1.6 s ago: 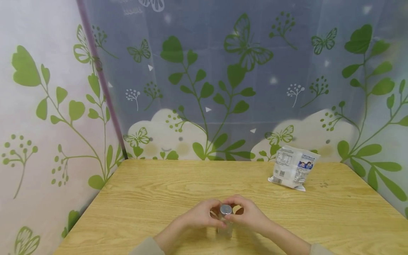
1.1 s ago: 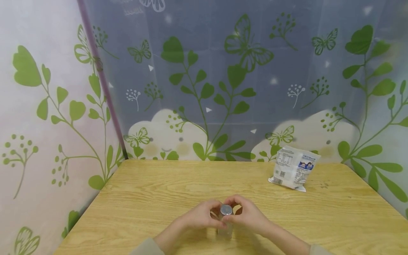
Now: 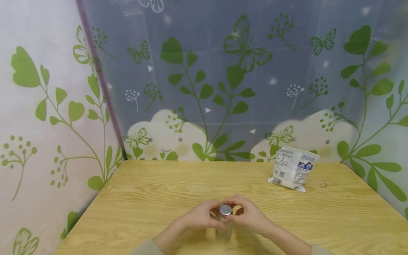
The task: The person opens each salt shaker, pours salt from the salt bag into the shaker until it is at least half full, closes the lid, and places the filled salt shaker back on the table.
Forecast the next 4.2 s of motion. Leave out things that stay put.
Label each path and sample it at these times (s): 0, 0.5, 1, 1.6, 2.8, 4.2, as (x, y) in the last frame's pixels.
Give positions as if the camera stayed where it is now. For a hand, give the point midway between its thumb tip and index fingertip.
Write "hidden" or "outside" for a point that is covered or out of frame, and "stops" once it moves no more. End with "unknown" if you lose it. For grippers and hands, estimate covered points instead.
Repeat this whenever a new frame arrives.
round metal shaker lid: (226, 210) (225, 210) (226, 209) (226, 210) (233, 205) (235, 252)
right hand: (222, 204) (223, 207) (223, 205) (223, 205) (229, 201) (228, 249)

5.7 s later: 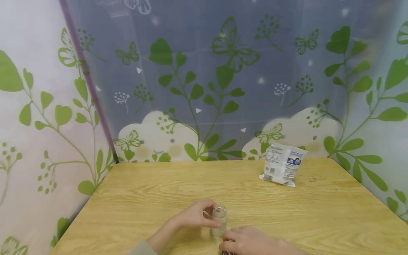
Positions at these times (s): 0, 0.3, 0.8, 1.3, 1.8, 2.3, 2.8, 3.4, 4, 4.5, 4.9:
white printed salt bag: (282, 164) (282, 164) (282, 164) (282, 164) (282, 164) (283, 164) (286, 165) (286, 168) (285, 172) (282, 173) (280, 173)
left hand: (220, 214) (221, 203) (227, 166) (245, 143) (264, 142) (275, 149) (279, 151) (276, 156) (278, 159) (276, 158) (273, 156)
right hand: (222, 250) (229, 247) (247, 213) (274, 177) (293, 167) (295, 166) (294, 166) (286, 171) (281, 174) (276, 174) (277, 176)

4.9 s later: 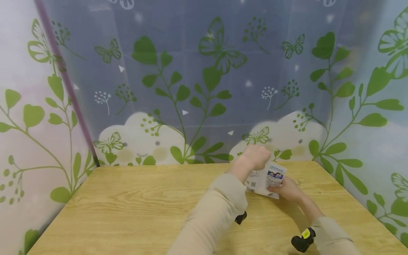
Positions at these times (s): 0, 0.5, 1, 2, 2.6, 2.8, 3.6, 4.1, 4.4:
white printed salt bag: (266, 178) (263, 175) (254, 171) (240, 173) (235, 181) (235, 183) (238, 196) (238, 204) (238, 204)
left hand: (259, 160) (252, 154) (239, 148) (219, 156) (214, 163) (215, 164) (212, 178) (211, 187) (210, 189)
right hand: (263, 180) (266, 176) (260, 173) (249, 174) (246, 183) (247, 183) (252, 193) (253, 199) (253, 199)

